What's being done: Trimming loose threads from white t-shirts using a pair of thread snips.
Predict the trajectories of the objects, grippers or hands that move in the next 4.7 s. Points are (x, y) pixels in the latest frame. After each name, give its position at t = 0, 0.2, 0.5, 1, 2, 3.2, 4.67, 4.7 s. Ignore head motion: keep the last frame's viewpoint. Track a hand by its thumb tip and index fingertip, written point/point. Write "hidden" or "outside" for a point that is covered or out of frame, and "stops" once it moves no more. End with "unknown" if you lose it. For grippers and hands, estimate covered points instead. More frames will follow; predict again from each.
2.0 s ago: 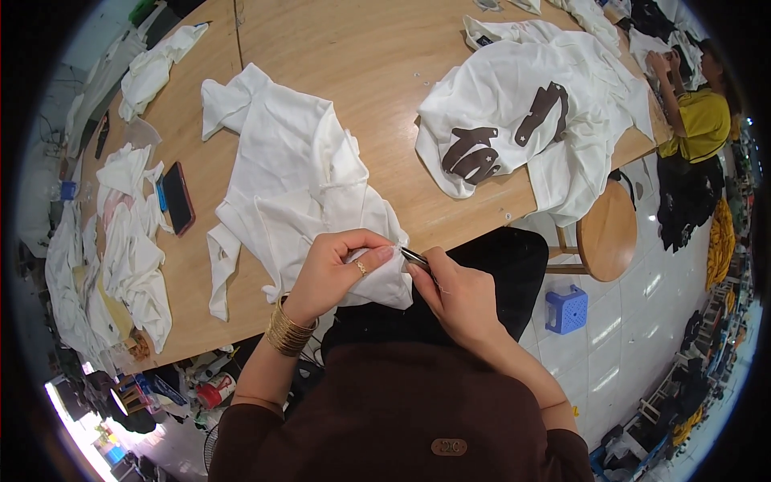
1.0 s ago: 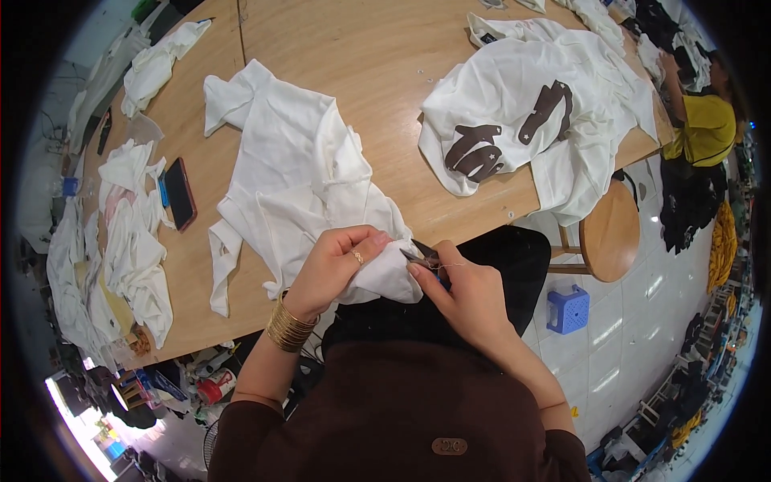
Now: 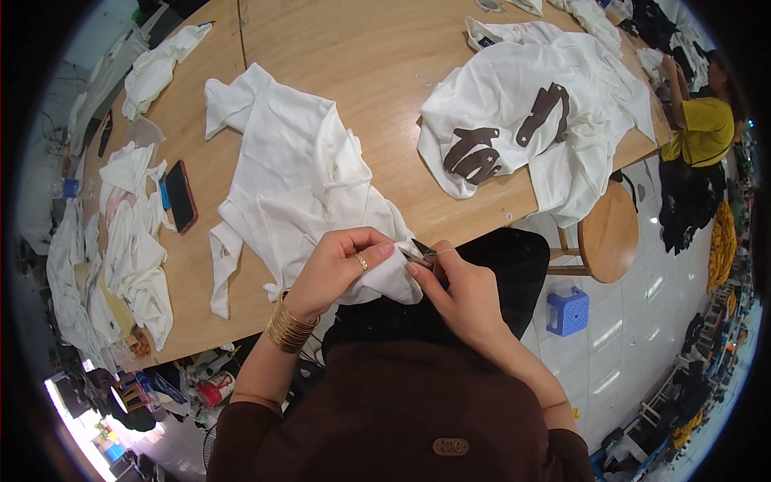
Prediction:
white t-shirt with black script lettering: (305, 186) (306, 185) (306, 188) (305, 184) (317, 192) (351, 174) (307, 182) (306, 182)
blue-handled thread snips: (429, 258) (430, 255) (451, 267) (456, 259) (408, 238) (437, 228) (515, 236) (524, 238)
left hand: (387, 245)/(394, 256) (398, 254)/(399, 259) (398, 265)/(397, 266) (395, 257)/(402, 254) (393, 261)/(382, 250) (409, 249)/(394, 239) (384, 250)/(386, 239) (383, 250)/(385, 240)
right hand: (412, 269)/(435, 266) (411, 258)/(431, 270) (438, 235)/(444, 272) (422, 255)/(426, 234) (392, 248)/(395, 252) (413, 223)/(410, 227) (499, 211)/(491, 216) (512, 212)/(504, 217)

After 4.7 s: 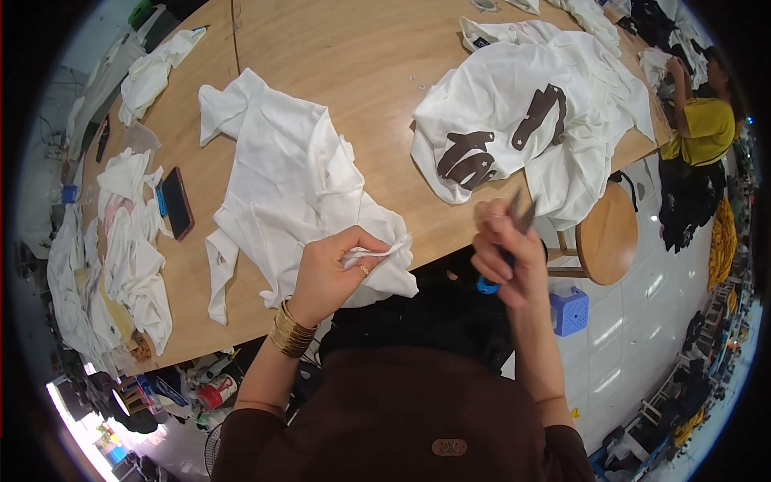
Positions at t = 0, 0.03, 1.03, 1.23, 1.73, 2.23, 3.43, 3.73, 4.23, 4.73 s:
blue-handled thread snips: (508, 245) (517, 247) (479, 234) (479, 245) (435, 258) (471, 251) (472, 255) (465, 253) (478, 252) (458, 262)
left hand: (377, 257)/(378, 247) (376, 258)/(378, 248) (413, 247)/(407, 240) (405, 236)/(401, 237) (406, 241)/(402, 240) (405, 242)/(403, 240) (402, 261)/(395, 249) (405, 254)/(396, 245) (405, 263)/(417, 252) (406, 260)/(401, 251)
right hand: (492, 220)/(484, 224) (505, 221)/(497, 226) (451, 230)/(466, 221) (460, 246)/(478, 230) (424, 268)/(450, 263) (430, 266)/(447, 232) (436, 253)/(443, 246) (432, 252)/(438, 248) (447, 249)/(447, 237) (420, 266)/(426, 253)

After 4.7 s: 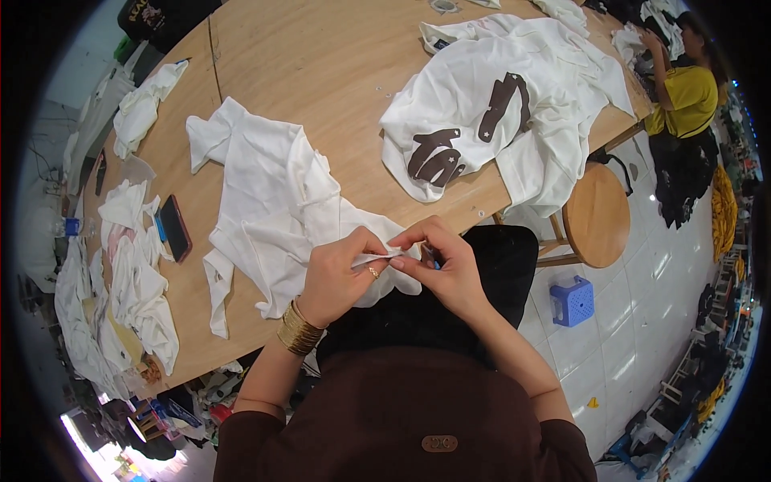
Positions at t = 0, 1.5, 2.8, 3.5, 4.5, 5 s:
white t-shirt with black script lettering: (286, 207) (296, 194) (274, 205) (277, 205) stops
blue-handled thread snips: (431, 255) (660, 275) (426, 254) (472, 243) (571, 247) (435, 278)
left hand: (382, 259)/(376, 251) (361, 243)/(357, 238) (363, 249)/(350, 246) (365, 252)/(362, 235) (359, 257)/(384, 233) (389, 256)/(407, 234)
right hand: (395, 263)/(400, 250) (690, 257)/(687, 249) (399, 255)/(388, 234) (434, 245)/(439, 238) (607, 226)/(593, 228) (412, 265)/(414, 254)

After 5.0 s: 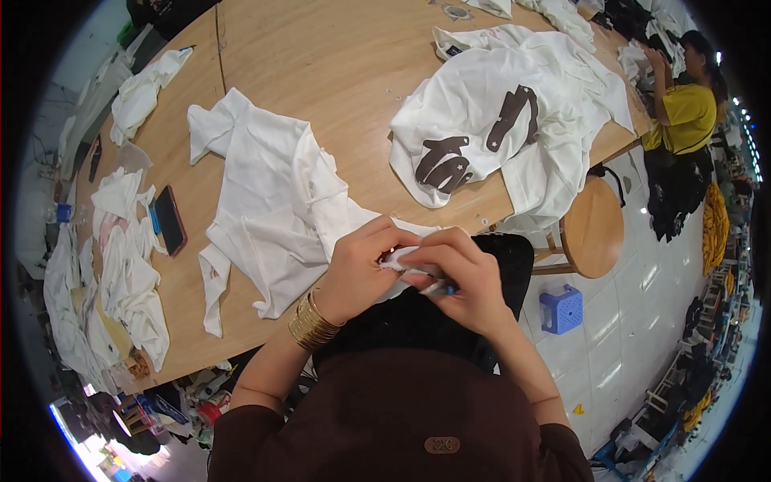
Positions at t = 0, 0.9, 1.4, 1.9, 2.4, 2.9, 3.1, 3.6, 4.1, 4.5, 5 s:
white t-shirt with black script lettering: (287, 205) (289, 202) (301, 204) (304, 210) (307, 206) (301, 205) (302, 205) (292, 205) (306, 205) (324, 203) (405, 259)
blue-handled thread snips: (442, 284) (684, 342) (646, 320) (514, 261) (566, 243) (442, 271) (436, 275) (437, 276) (494, 250) (514, 286) (578, 351)
left hand: (395, 260)/(415, 239) (381, 240)/(394, 224) (409, 247)/(425, 232) (410, 264)/(412, 250) (416, 249)/(411, 248) (411, 246)/(400, 250) (412, 248)/(401, 252) (381, 225)/(374, 233) (370, 268)/(364, 274) (419, 193)/(408, 183) (486, 251)/(480, 251)
right hand: (419, 270)/(423, 260) (704, 340)/(704, 333) (633, 317)/(642, 301) (487, 254)/(492, 248) (552, 238)/(556, 229) (433, 279)/(446, 275) (427, 278)/(440, 278) (412, 276)/(419, 271) (462, 252)/(464, 252) (488, 284)/(491, 284) (560, 352)/(558, 350)

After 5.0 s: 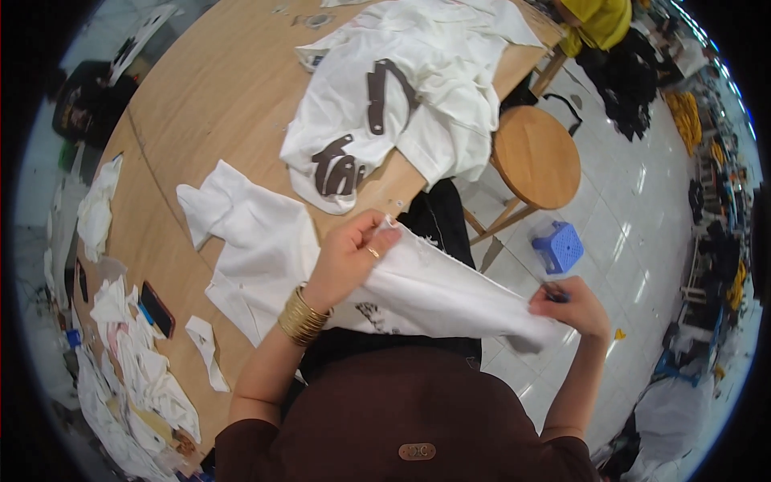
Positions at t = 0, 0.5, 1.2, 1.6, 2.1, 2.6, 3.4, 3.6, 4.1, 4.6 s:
white t-shirt with black script lettering: (325, 271) (347, 262) (365, 259) (368, 258) (371, 256) (370, 255) (374, 270) (368, 269) (360, 269) (384, 265)
blue-handled thread snips: (555, 293) (486, 255) (526, 236) (529, 245) (511, 258) (529, 246) (536, 266) (539, 263) (550, 256) (447, 229)
left hand: (395, 234)/(392, 235) (424, 254)/(426, 251) (455, 258)/(447, 258) (462, 258)/(454, 254) (463, 259)/(459, 254) (458, 254)/(460, 246) (398, 243)/(380, 251) (371, 240)/(362, 241) (335, 235)/(332, 228) (412, 245)/(421, 228)
right hand: (534, 301)/(532, 299) (460, 256)/(460, 246) (502, 230)/(500, 227) (504, 239)/(511, 226) (483, 256)/(489, 249) (493, 247)/(499, 242) (511, 265)/(519, 256) (518, 266)/(526, 257) (530, 251)/(533, 248) (430, 231)/(435, 215)

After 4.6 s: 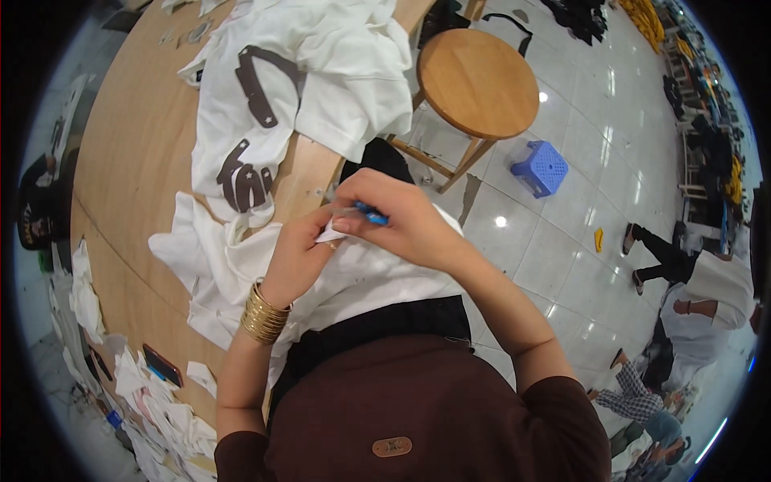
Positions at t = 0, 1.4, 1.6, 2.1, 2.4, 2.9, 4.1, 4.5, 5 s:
white t-shirt with black script lettering: (313, 275) (253, 267) (239, 277) (250, 280) (280, 270) (260, 266) (245, 269) stops
blue-handled thread snips: (369, 213) (412, 232) (446, 234) (476, 220) (455, 223) (461, 210) (378, 244) (377, 255) (391, 236)
left hand: (341, 239)/(348, 216) (302, 251)/(303, 210) (382, 262)/(377, 246) (323, 237)/(328, 243) (339, 233)/(342, 239) (351, 243)/(346, 243) (306, 275)/(307, 261) (316, 271)/(307, 257) (317, 261)/(313, 254)
right hand: (348, 223)/(349, 202) (384, 256)/(390, 241) (416, 252)/(421, 243) (449, 244)/(456, 233) (422, 231)/(425, 239) (424, 212)/(426, 217) (341, 251)/(341, 237) (349, 251)/(343, 242) (355, 243)/(350, 230)

